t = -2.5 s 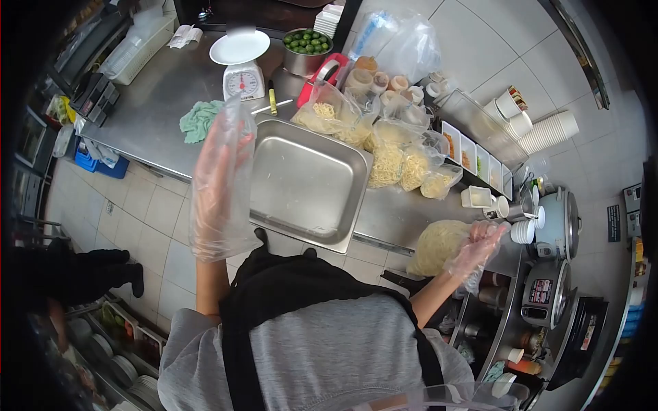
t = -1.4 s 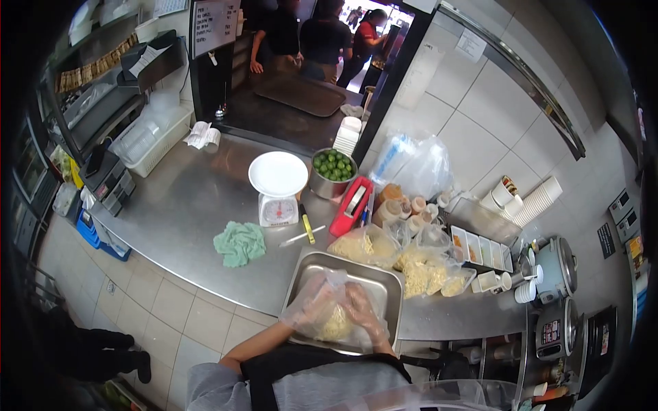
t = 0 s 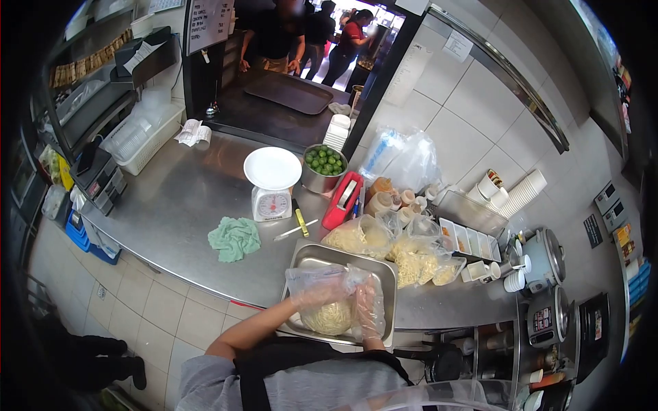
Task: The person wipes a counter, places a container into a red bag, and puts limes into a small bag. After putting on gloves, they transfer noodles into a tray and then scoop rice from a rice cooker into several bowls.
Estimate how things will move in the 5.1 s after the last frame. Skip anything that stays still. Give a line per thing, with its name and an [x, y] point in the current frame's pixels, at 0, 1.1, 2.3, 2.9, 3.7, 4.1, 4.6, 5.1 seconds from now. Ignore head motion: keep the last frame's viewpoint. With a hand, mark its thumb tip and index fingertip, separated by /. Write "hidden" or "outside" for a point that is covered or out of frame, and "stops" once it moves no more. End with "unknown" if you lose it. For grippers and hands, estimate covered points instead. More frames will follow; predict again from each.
clear plastic noodle bag: [331, 310] [349, 299] [357, 292] [358, 291] [364, 291] [360, 290] [371, 284] [361, 291]
portion of yellow noodles: [329, 316] [347, 301] [357, 295] [357, 293] [363, 292] [358, 291] [367, 287] [359, 293]
left hand: [337, 298]/[343, 289] [358, 325]/[362, 320] [340, 314]/[337, 304] [327, 309]/[330, 292] [349, 319]/[358, 316] [356, 322]/[358, 319] [339, 322]/[348, 311] [353, 281]/[357, 264]
right hand: [355, 286]/[357, 277] [364, 277]/[369, 278] [385, 286]/[384, 285] [387, 282]/[383, 283] [380, 270]/[381, 269] [367, 273]/[371, 274] [391, 267]/[394, 259] [384, 268]/[378, 270]

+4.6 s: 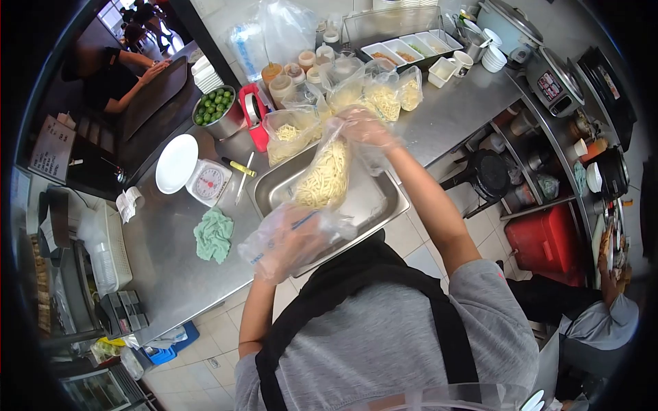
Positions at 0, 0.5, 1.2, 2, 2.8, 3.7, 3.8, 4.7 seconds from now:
clear plastic noodle bag: [325, 172] [324, 185] [317, 191] [308, 187] [301, 202] [318, 197] [320, 198] [329, 199]
portion of yellow noodles: [324, 178] [324, 189] [318, 194] [314, 198] [301, 197] [323, 201] [324, 202] [332, 207]
left hand: [319, 239]/[318, 220] [307, 183]/[297, 165] [291, 196]/[289, 194] [284, 188]/[276, 171] [307, 224]/[288, 209] [312, 223]/[287, 199] [313, 226]/[288, 203] [316, 197]/[307, 190]
right hand: [336, 135]/[335, 125] [325, 145]/[324, 149] [327, 158]/[321, 159] [311, 166]/[302, 163] [302, 196]/[295, 191] [301, 176]/[309, 172] [306, 176]/[311, 173] [352, 195]/[352, 203]

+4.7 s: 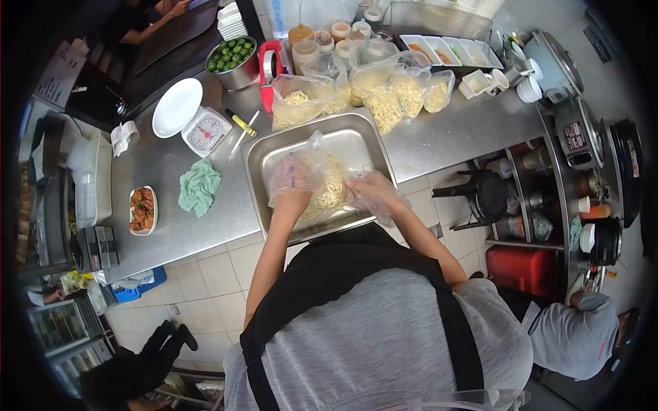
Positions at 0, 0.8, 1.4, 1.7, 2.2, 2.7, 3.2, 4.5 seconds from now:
clear plastic noodle bag: [324, 181] [318, 180] [309, 181] [312, 181] [316, 184] [311, 181] [305, 173] [287, 181]
portion of yellow noodles: [325, 189] [318, 186] [311, 188] [312, 187] [321, 195] [317, 188] [315, 190] [303, 194]
left hand: [311, 175]/[304, 165] [298, 168]/[296, 157] [282, 156]/[285, 144] [292, 186]/[281, 167] [305, 191]/[300, 175] [275, 181]/[281, 173] [257, 176]/[266, 169] [259, 209]/[259, 189]
right hand: [348, 183]/[347, 191] [341, 181]/[340, 183] [336, 190]/[338, 170] [326, 187]/[326, 177] [306, 168]/[303, 165] [341, 186]/[339, 175] [299, 158]/[303, 147] [343, 162]/[324, 146]

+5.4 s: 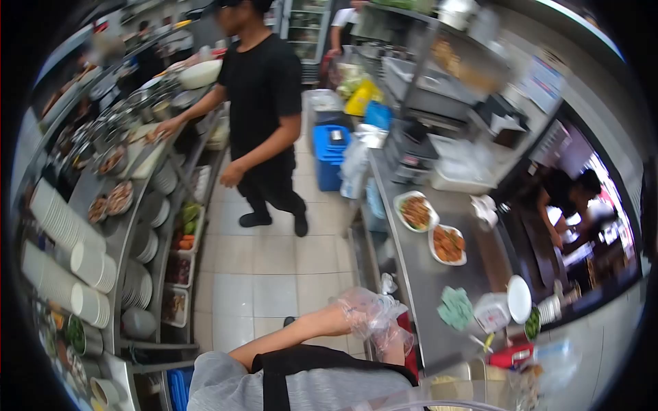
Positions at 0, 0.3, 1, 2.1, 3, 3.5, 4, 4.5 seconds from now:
clear plastic noodle bag: [380, 308] [331, 248] [342, 134] [328, 68] hidden hidden hidden hidden
left hand: [368, 321]/[376, 314] [273, 279]/[276, 273] [309, 142]/[311, 142] [279, 95]/[279, 94] [329, 91]/[331, 98] [349, 87]/[353, 102] [359, 159]/[364, 171] [458, 336]/[453, 342]
right hand: [380, 313]/[376, 309] [337, 257]/[334, 251] [347, 140]/[346, 138] [329, 73]/[331, 68] [327, 74]/[343, 79] [336, 99]/[348, 119] [351, 189]/[361, 204] [436, 348]/[443, 367]

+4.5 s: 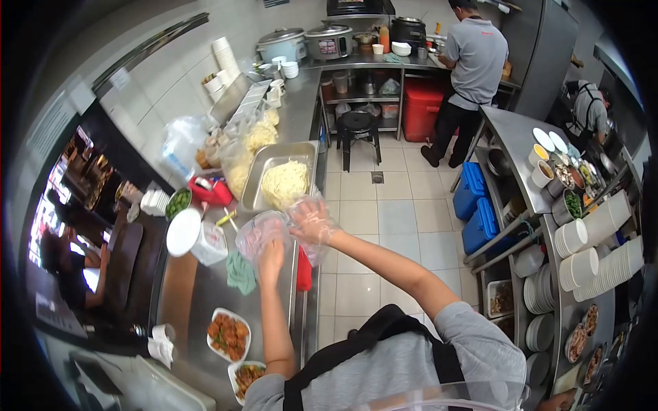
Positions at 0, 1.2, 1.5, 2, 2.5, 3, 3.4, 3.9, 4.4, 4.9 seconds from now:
left hand: [276, 231]/[277, 230] [295, 67]/[293, 65] [300, 68]/[300, 66] [298, 63]/[297, 61] [296, 65]/[295, 64] [293, 61]/[292, 60] [295, 49]/[294, 48] [287, 47]/[285, 46] [270, 56]/[269, 56] [277, 63]/[275, 63]
right hand: [293, 233]/[291, 212] [404, 125]/[404, 128] [384, 116]/[383, 118] [333, 65]/[332, 66] [322, 62]/[322, 64] [295, 30]/[294, 29] [283, 31]/[283, 28] [279, 26]/[276, 25] [279, 29]/[280, 30] [273, 23]/[271, 25]

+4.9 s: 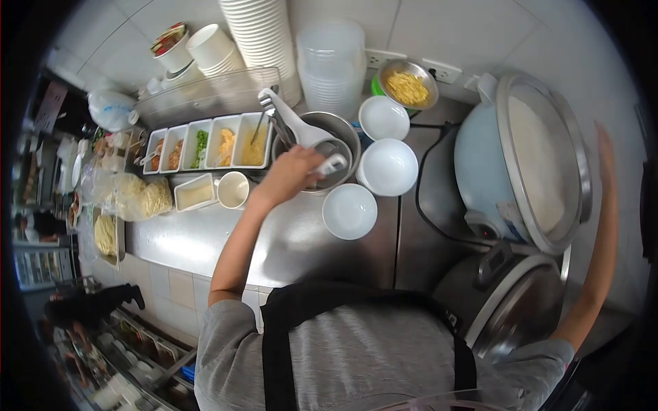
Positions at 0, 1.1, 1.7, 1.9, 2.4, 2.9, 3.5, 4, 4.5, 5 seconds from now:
white rice paddle: [328, 165] [554, 117] [550, 142] [544, 102] [535, 150] [532, 109] [539, 111] [551, 143] [556, 180] [563, 208]
left hand: [318, 176]/[323, 165] [502, 209]/[497, 143] [483, 161]/[484, 130] [481, 87]/[478, 90] [488, 85]/[475, 87] [488, 83]/[475, 79] [484, 81]/[476, 86] stops
right hand: [599, 127]/[596, 121] [559, 122]/[560, 120] [562, 144]/[562, 148] [550, 104]/[550, 107] [544, 155]/[543, 158] [533, 124]/[532, 125] [545, 114]/[545, 116] [562, 147]/[561, 149] [566, 182]/[565, 183] [570, 201]/[570, 204]

